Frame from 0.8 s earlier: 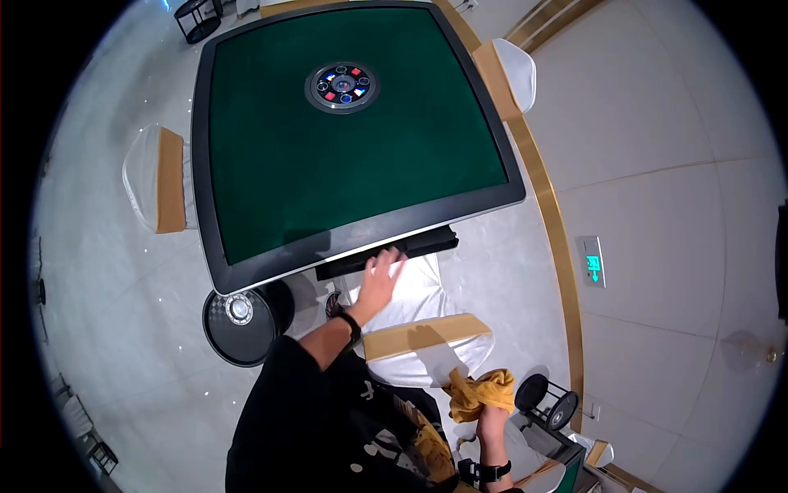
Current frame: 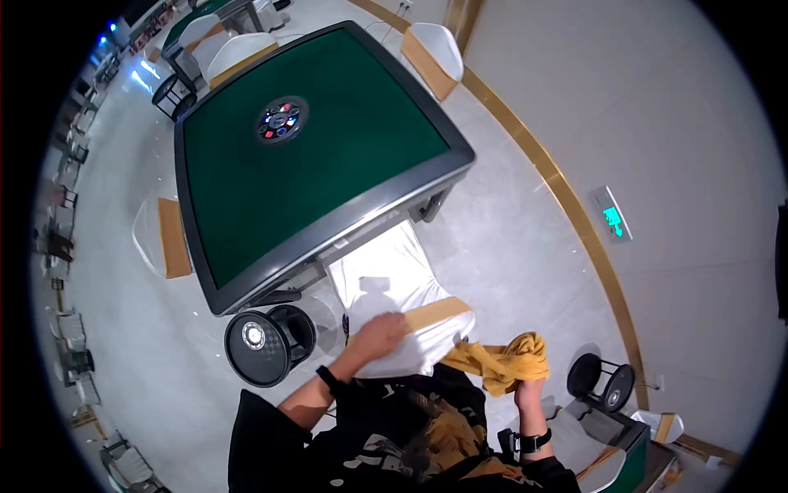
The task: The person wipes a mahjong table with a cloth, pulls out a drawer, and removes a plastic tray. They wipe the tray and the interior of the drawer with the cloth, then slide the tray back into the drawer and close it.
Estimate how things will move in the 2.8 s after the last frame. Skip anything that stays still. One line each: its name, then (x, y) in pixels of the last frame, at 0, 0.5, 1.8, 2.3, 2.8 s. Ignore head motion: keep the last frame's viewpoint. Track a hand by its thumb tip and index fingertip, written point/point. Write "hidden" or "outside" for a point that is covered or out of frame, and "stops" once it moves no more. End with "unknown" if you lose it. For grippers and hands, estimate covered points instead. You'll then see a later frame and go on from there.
yellow cloth: (507, 361) (592, 353) (549, 64) (491, 15) (438, 1)
white-covered chair with gold band: (396, 308) (429, 295) (401, 265) stops
black table drawer: hidden hidden (434, 59) (410, 51) (402, 62)
left hand: (405, 341)/(405, 322) (426, 341)/(426, 327) (466, 89)/(455, 89) (424, 67)/(406, 64) (415, 77)/(399, 77)
right hand: (521, 360)/(523, 344) (597, 346)/(589, 340) (558, 65)/(547, 63) (497, 14)/(485, 15) outside/(432, 3)

